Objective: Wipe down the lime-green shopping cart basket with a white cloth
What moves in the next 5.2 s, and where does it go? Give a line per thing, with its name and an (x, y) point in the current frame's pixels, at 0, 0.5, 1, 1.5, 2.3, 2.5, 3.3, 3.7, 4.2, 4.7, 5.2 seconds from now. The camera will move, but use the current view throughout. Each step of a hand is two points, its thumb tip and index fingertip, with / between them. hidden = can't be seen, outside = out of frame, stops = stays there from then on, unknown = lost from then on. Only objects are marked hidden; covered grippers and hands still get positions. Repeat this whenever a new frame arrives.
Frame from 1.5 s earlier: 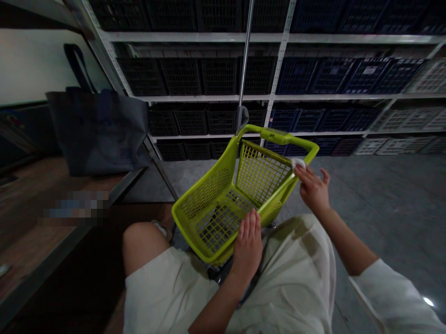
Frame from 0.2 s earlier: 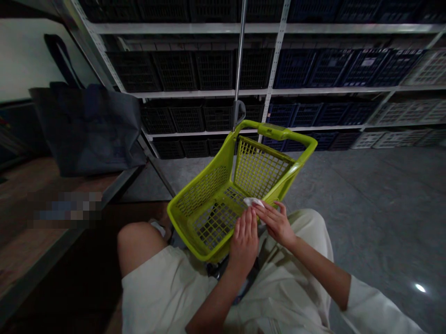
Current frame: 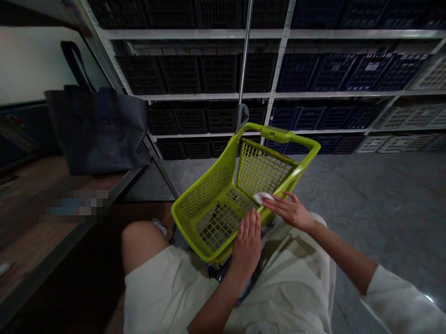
small white cloth: (262, 198) (255, 202) (303, 156) (255, 201) (255, 201) (282, 175) (291, 164) (240, 194) (282, 166) (269, 174) (241, 197)
left hand: (257, 231)/(258, 212) (258, 229)/(256, 211) (257, 229)/(257, 210) (257, 229)/(256, 211) (256, 230)/(255, 212) (256, 230)/(256, 212) (247, 225)/(247, 207) (241, 222)/(239, 202) stops
right hand: (282, 206)/(265, 200) (267, 218)/(256, 205) (308, 174)/(296, 164) (270, 218)/(256, 209) (270, 218)/(257, 208) (295, 192)/(282, 182) (296, 183)/(286, 171) (250, 213)/(237, 199) (284, 187)/(275, 173) (283, 190)/(269, 179) (250, 214)/(237, 199)

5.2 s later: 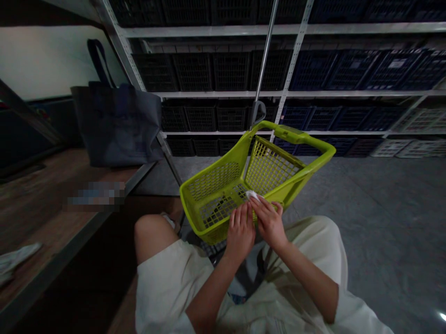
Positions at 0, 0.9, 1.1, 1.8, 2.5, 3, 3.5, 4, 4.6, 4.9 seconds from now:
small white cloth: (252, 196) (250, 197) (281, 178) (278, 179) (267, 187) (289, 171) (275, 177) (318, 164) (317, 165) (302, 171)
left hand: (251, 223)/(249, 204) (251, 223)/(249, 205) (250, 222)/(250, 204) (250, 222)/(250, 203) (249, 222)/(248, 203) (236, 214)/(239, 199) (221, 204)/(220, 190) (277, 201)/(282, 176) (281, 202)/(284, 178) (283, 204)/(287, 180)
right hand: (261, 213)/(248, 197) (259, 216)/(247, 203) (292, 193)/(280, 183) (291, 193)/(278, 184) (281, 200)/(269, 190) (293, 186)/(283, 178) (274, 195)/(266, 180) (324, 184)/(310, 171) (325, 185)/(311, 171) (308, 190)/(295, 174)

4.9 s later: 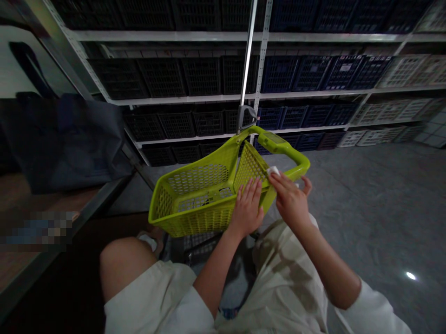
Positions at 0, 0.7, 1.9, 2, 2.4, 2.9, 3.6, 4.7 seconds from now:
small white cloth: (273, 172) (265, 176) (266, 177) (271, 173) (266, 177) (271, 175) (264, 177) (279, 169)
right hand: (281, 190)/(267, 176) (272, 194)/(257, 182) (272, 197)/(257, 183) (287, 190)/(271, 178) (272, 193)/(257, 181) (277, 192)/(263, 179) (274, 198)/(258, 184) (285, 185)/(272, 174)

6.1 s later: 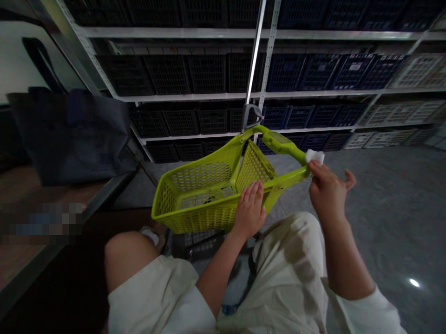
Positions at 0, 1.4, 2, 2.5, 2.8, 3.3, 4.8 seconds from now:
small white cloth: (314, 158) (312, 156) (286, 166) (264, 176) (302, 158) (278, 172) (298, 164)
right hand: (311, 179)/(300, 166) (312, 179)/(298, 165) (304, 186)/(283, 174) (277, 197)/(259, 186) (303, 181)/(289, 169) (294, 186)/(277, 173) (302, 178)/(289, 167)

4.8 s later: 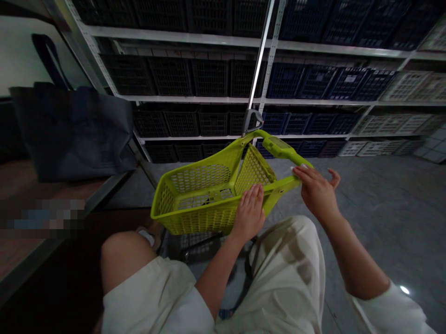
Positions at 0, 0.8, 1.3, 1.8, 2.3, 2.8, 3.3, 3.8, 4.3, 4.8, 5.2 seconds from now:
small white cloth: (298, 169) (281, 177) (311, 164) (286, 176) (269, 182) (316, 169) (276, 179) (274, 179) (296, 169) (310, 163) (271, 180)
right hand: (302, 182)/(289, 171) (286, 191)/(274, 178) (316, 181)/(306, 166) (299, 189)/(284, 177) (274, 200)/(260, 187) (310, 186)/(308, 165) (277, 195)/(263, 183) (276, 193)/(264, 180) (297, 185)/(285, 172) (313, 179)/(300, 167) (282, 198)/(267, 184)

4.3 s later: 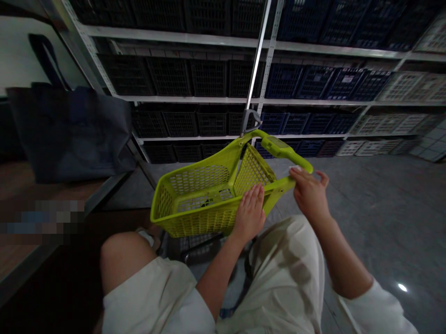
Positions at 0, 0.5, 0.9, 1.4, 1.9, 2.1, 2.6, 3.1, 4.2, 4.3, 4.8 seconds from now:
small white cloth: (295, 169) (308, 162) (270, 180) (271, 183) (280, 184) (310, 169) (304, 165) (312, 161) (269, 180) stops
right hand: (296, 184)/(284, 171) (311, 179)/(299, 166) (281, 197)/(266, 184) (281, 201)/(266, 186) (289, 201)/(277, 187) (303, 191)/(297, 174) (304, 181)/(293, 168) (313, 175)/(302, 164) (274, 195)/(259, 185) (284, 191)/(268, 182) (275, 194)/(261, 185)

